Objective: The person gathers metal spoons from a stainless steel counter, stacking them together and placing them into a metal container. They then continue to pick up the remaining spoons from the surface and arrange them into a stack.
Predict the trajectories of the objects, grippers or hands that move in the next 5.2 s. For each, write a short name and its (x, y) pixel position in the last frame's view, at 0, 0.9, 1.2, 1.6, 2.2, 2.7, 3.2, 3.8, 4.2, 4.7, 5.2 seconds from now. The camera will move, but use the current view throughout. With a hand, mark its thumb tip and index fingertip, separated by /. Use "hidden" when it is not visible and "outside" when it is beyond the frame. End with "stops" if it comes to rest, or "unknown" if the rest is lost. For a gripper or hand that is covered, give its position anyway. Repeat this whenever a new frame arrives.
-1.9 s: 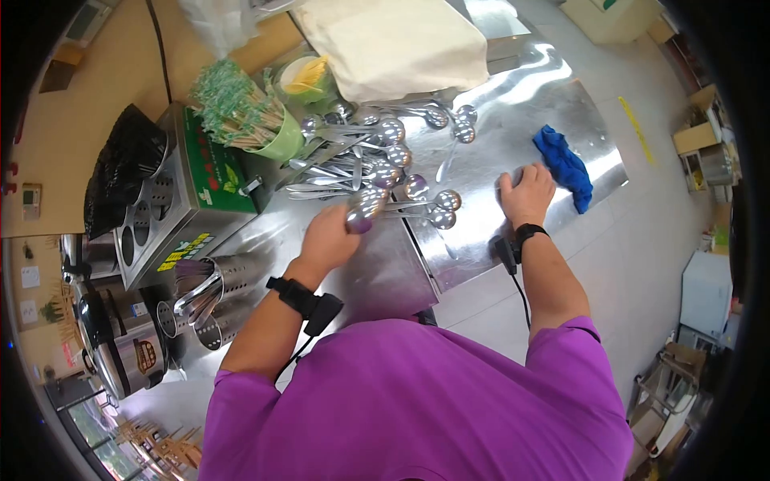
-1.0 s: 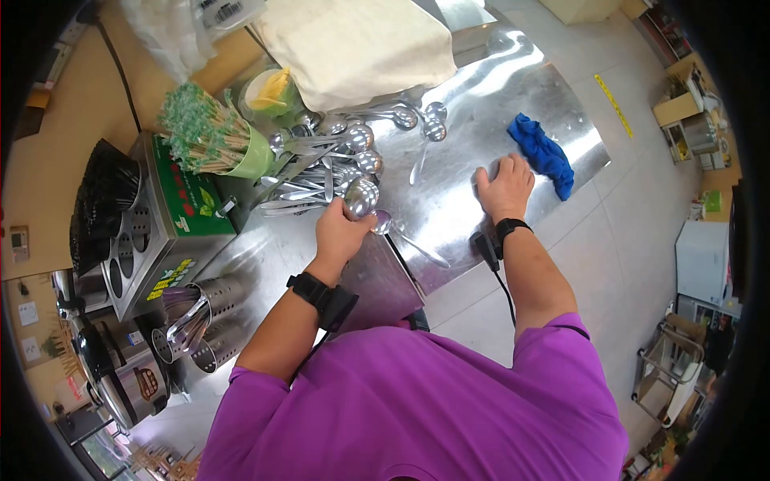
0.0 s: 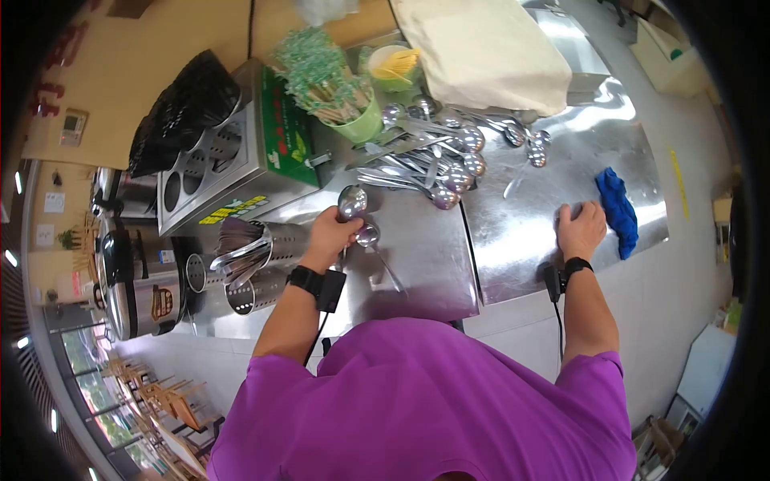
bunch of metal spoons: (350, 209) (382, 237) (379, 225) (434, 157) (448, 158) (388, 191) (387, 247) (394, 289) (372, 281) (303, 292) (346, 297)
left hand: (361, 221)/(354, 219) (382, 250)/(375, 240) (385, 244)/(385, 231) (425, 159)/(425, 151) (436, 154)/(441, 153) (406, 180)/(402, 159) (399, 236)/(404, 231) (405, 286)/(408, 273) (376, 274)/(383, 261) (315, 279)/(330, 276) (368, 311)/(372, 287)
right hand: (569, 208)/(585, 206) (568, 208)/(585, 206) (569, 208)/(586, 206) (570, 209)/(586, 206) (570, 209)/(586, 207) (570, 208)/(586, 207) (570, 207)/(586, 205) (568, 207)/(587, 204) (422, 317)/(419, 304) (354, 313)/(350, 301) (367, 282)/(358, 221)

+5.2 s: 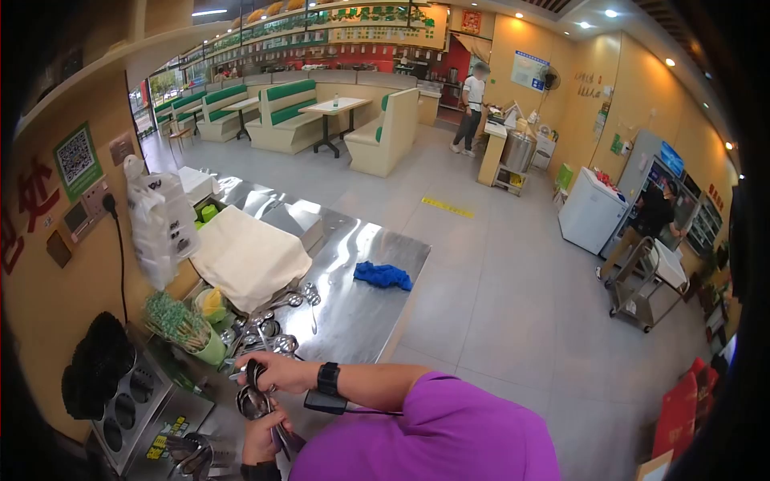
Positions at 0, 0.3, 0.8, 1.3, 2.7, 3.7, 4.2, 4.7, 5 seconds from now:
bunch of metal spoons: (262, 411) (270, 407) (270, 397) (276, 403) (290, 417) (281, 413) (276, 409) stops
left hand: (280, 413)/(273, 403) (286, 407)/(276, 396) (253, 395)/(266, 394) (293, 399)/(282, 384) (300, 424)/(276, 398) (298, 427)/(286, 412) (292, 417)/(283, 407) (288, 406)/(280, 387) (293, 407)/(285, 389)
right hand: (262, 387)/(239, 365) (242, 383)/(246, 374) (256, 379)/(265, 373) (245, 383)/(250, 378) (277, 411)/(282, 407) (286, 410)/(276, 396) (282, 403)/(278, 387) (268, 413)/(258, 397) (258, 402)/(259, 392)

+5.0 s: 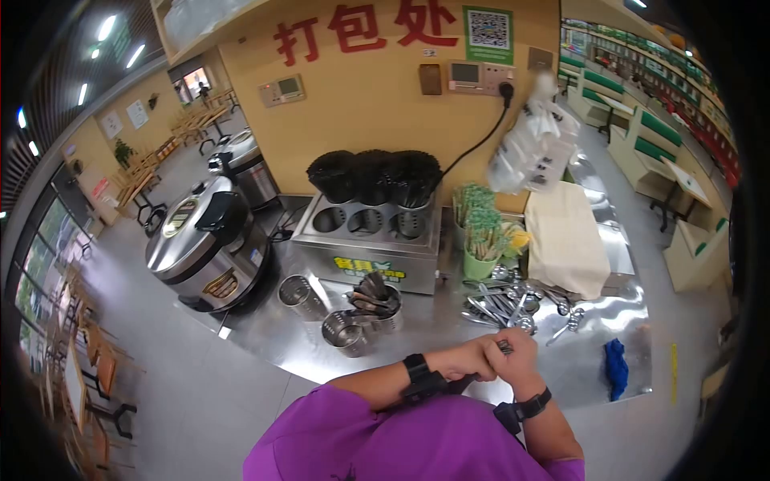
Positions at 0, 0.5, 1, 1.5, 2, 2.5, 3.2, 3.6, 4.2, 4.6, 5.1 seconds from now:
bunch of metal spoons: (481, 363) (493, 359) (456, 349) (314, 325) (338, 324) stops
bunch of metal spoons: hidden hidden hidden hidden hidden hidden (513, 317) (518, 320) (486, 334) (469, 345) (448, 324)
left hand: (498, 377)/(511, 361) (475, 388)/(477, 372) (429, 373)/(428, 360) (282, 343)/(286, 331) (315, 332)/(317, 322) (323, 300)/(313, 275) (497, 333)/(518, 305) (508, 333)/(535, 309) (493, 342)/(502, 339) (474, 348)/(480, 344) (456, 317)/(454, 305)
right hand: (486, 345)/(496, 340) (509, 323)/(516, 328) (492, 339)/(496, 331) (491, 357)/(492, 356) (486, 364)/(487, 362) (485, 366)/(486, 366) (506, 380)/(508, 382) (509, 378)/(512, 380) (506, 377)/(510, 380) (505, 378)/(507, 379) (501, 357)/(504, 361)

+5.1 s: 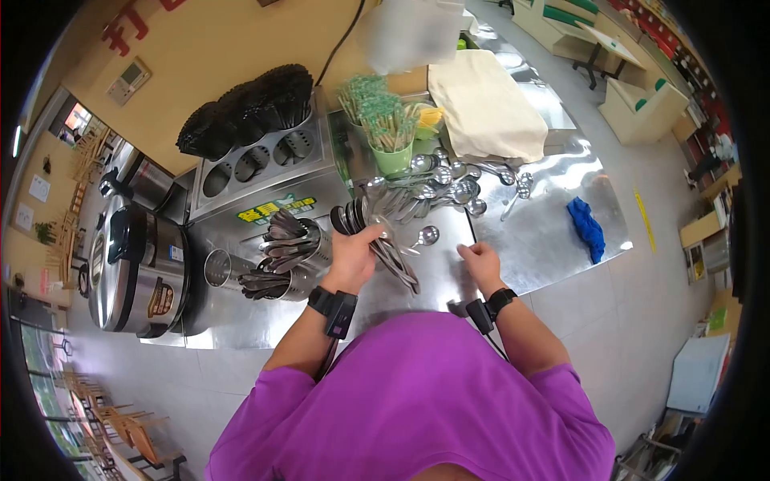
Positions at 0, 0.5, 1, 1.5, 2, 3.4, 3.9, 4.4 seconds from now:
bunch of metal spoons: (374, 238) (397, 258) (432, 251) (437, 241) (419, 246) (425, 262) (424, 260) (427, 278)
left hand: (381, 227)/(373, 214) (407, 258)/(404, 245) (428, 310)/(418, 300) (413, 255)/(396, 223) (406, 210)/(413, 203) (445, 279)/(447, 241) (438, 275)/(445, 239) (436, 295)/(450, 267)
right hand: (455, 251)/(460, 252) (408, 300)/(403, 290) (419, 255)/(422, 269) (419, 263)/(418, 254) (401, 281)/(398, 266) (406, 308)/(403, 291) (428, 286)/(445, 207) (417, 282)/(423, 263)

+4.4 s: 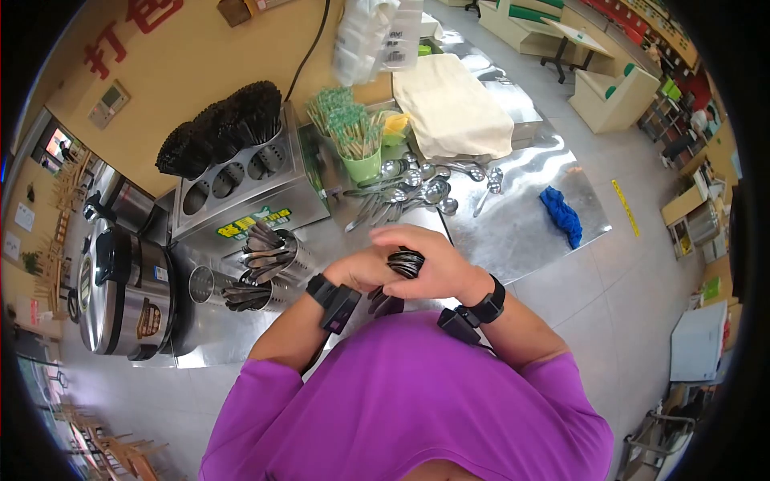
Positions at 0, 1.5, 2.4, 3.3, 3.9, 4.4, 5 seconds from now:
bunch of metal spoons: (398, 272) (414, 268) (421, 272) (218, 297) (241, 283) stops
left hand: (410, 289)/(422, 261) (434, 292)/(437, 273) (413, 315)/(439, 293) (219, 330)/(212, 327) (235, 306)/(224, 289) (196, 304)/(192, 312) (375, 315)/(327, 300)
right hand: (388, 276)/(391, 256) (403, 228)/(407, 212) (417, 224)/(429, 210) (425, 233)/(427, 230) (431, 253)/(433, 251) (443, 262)/(444, 261) (481, 193)/(489, 185)

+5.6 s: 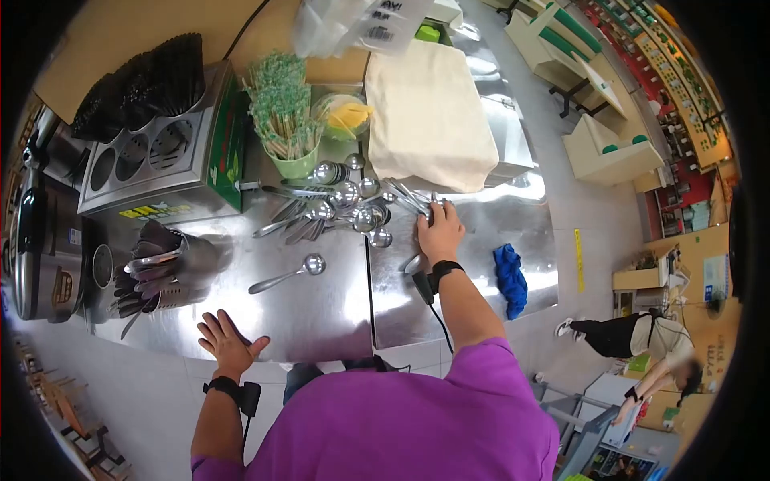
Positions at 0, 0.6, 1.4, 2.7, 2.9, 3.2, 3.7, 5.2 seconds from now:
small bunch of metal spoons: (423, 210) (417, 271) (425, 265) (429, 287) (423, 288) (421, 293) (427, 299) (425, 286)
right hand: (421, 219)/(433, 205) (408, 270)/(423, 250) (409, 270)/(426, 254) (425, 286)/(435, 269) (417, 289)/(425, 275) (414, 291)/(425, 278) (399, 318)/(404, 302) (423, 290)/(435, 276)

